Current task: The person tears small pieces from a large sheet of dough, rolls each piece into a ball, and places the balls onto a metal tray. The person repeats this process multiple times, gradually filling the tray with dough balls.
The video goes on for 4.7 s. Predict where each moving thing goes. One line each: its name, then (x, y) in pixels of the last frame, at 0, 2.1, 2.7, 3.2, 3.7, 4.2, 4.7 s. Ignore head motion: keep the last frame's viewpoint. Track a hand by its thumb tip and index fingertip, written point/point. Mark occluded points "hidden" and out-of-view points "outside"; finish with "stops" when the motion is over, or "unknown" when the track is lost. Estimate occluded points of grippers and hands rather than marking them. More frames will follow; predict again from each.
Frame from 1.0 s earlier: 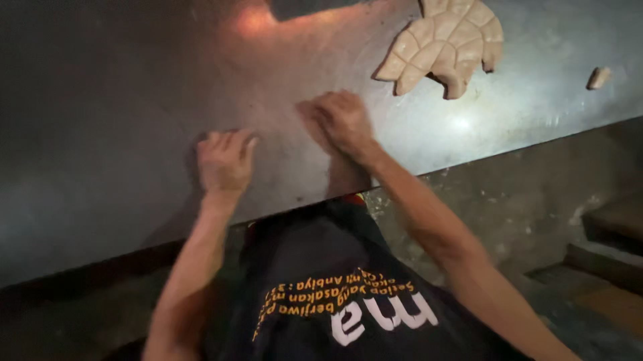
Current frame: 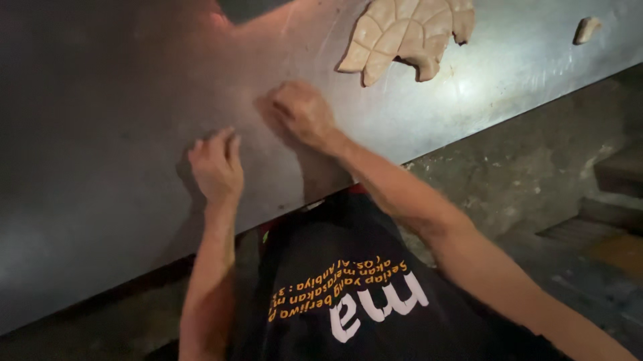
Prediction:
flat square dough piece: hidden hidden (469, 49) (463, 40) (317, 66) (290, 65) (290, 65)
torn dough piece: hidden hidden hidden (490, 33) outside (370, 78) hidden
left hand: (233, 140)/(228, 133) (333, 100)/(321, 77) (427, 38)/(443, 1) (456, 56)/(449, 42) (315, 68)/(311, 59) (353, 84)/(350, 74) (320, 76)/(332, 73)
right hand: (277, 107)/(277, 101) outside (474, 49)/(487, 49) (495, 41)/(507, 12) (582, 3)/outside (369, 94)/(373, 62) (350, 114)/(344, 95)

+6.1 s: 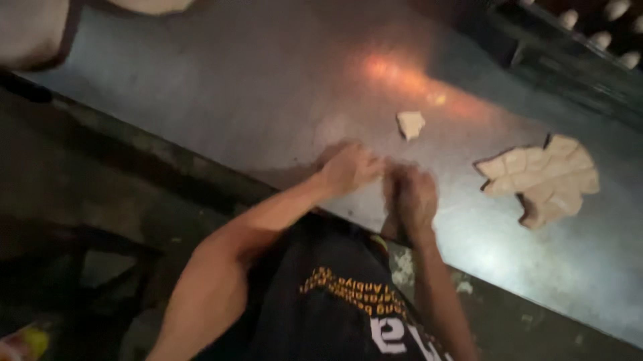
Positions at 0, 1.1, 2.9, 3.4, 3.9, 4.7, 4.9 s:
oblong dough lump: outside outside outside outside outside (419, 191) (412, 188)
left hand: (372, 176)/(376, 169) (326, 172)/(329, 163) (384, 188)/(379, 161) (385, 187)/(380, 158) (404, 185)/(399, 158) (409, 160)/(411, 163) (413, 158)/(410, 154)
right hand: (406, 184)/(402, 182) (419, 203)/(418, 201) unknown

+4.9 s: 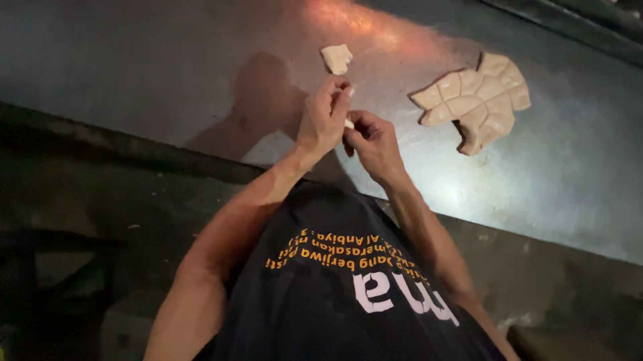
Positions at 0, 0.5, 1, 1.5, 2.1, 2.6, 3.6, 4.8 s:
flat square dough piece: (337, 58) (337, 58) (328, 76) (364, 102) hidden hidden hidden hidden
left hand: (348, 93)/(346, 89) (291, 83)/(289, 78) (333, 82)/(331, 70) (372, 93)/(366, 92) (322, 110)/(325, 96) (321, 113)/(330, 85) (285, 119)/(283, 112) (325, 137)/(322, 101)
right hand: (342, 129)/(337, 123) (365, 85)/(375, 65) (339, 84)/(336, 71) (361, 117)/(360, 119) (360, 124)/(357, 119) (360, 138)/(360, 130) (380, 156)/(385, 154) outside

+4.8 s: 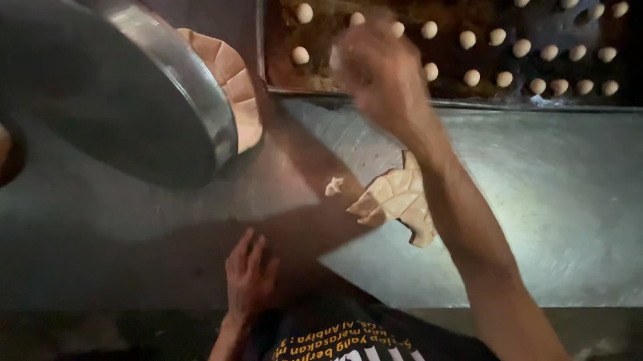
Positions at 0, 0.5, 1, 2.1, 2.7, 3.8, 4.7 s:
left hand: (276, 258)/(261, 235) (280, 273)/(270, 252) (277, 265)/(268, 244) (245, 261)/(245, 249) (187, 264)/(184, 255) outside outside

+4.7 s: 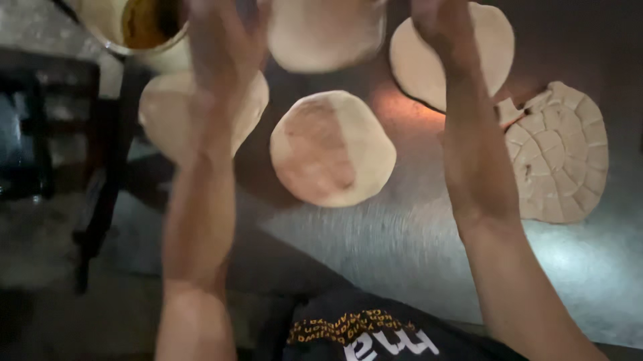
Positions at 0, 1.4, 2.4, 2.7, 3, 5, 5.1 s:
round dough slab: (325, 30) outside stops
oval dough slab: (196, 115) (196, 115) (196, 115) (196, 115) (196, 115) outside outside

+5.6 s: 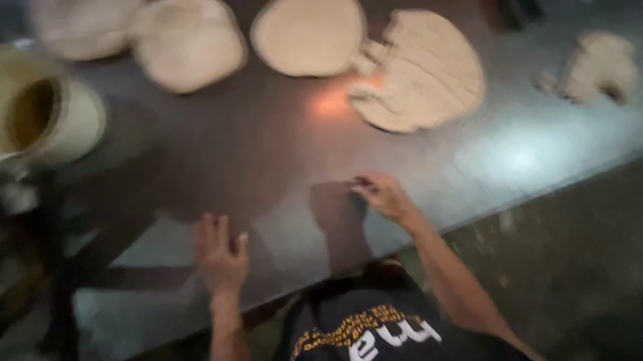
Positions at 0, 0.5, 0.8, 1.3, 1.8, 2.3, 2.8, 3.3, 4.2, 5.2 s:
small dough scrap: (546, 82) (546, 82) (546, 82) (546, 82) (546, 82) (546, 82) (546, 82) (546, 82) (546, 82) (541, 102)
small torn dough piece: hidden hidden hidden hidden (615, 96) (589, 94) outside (635, 109) (617, 151) (552, 107)
left hand: (244, 231)/(223, 213) (355, 219)/(346, 202) (462, 200)/(465, 175) (499, 156)/(490, 125) (493, 162)/(481, 135) (514, 157)/(500, 141) (600, 147)/(611, 126) (631, 115)/(619, 105) (534, 117)/(530, 115) (524, 98)/(514, 97)
right hand: (360, 189)/(359, 177) (455, 247)/(455, 235) (563, 273)/(565, 264) (603, 242)/(605, 234) (632, 104)/(632, 92) (576, 109)/(578, 101) outside (638, 123)/(640, 103) (618, 157)/(608, 157) (561, 111)/(557, 112)

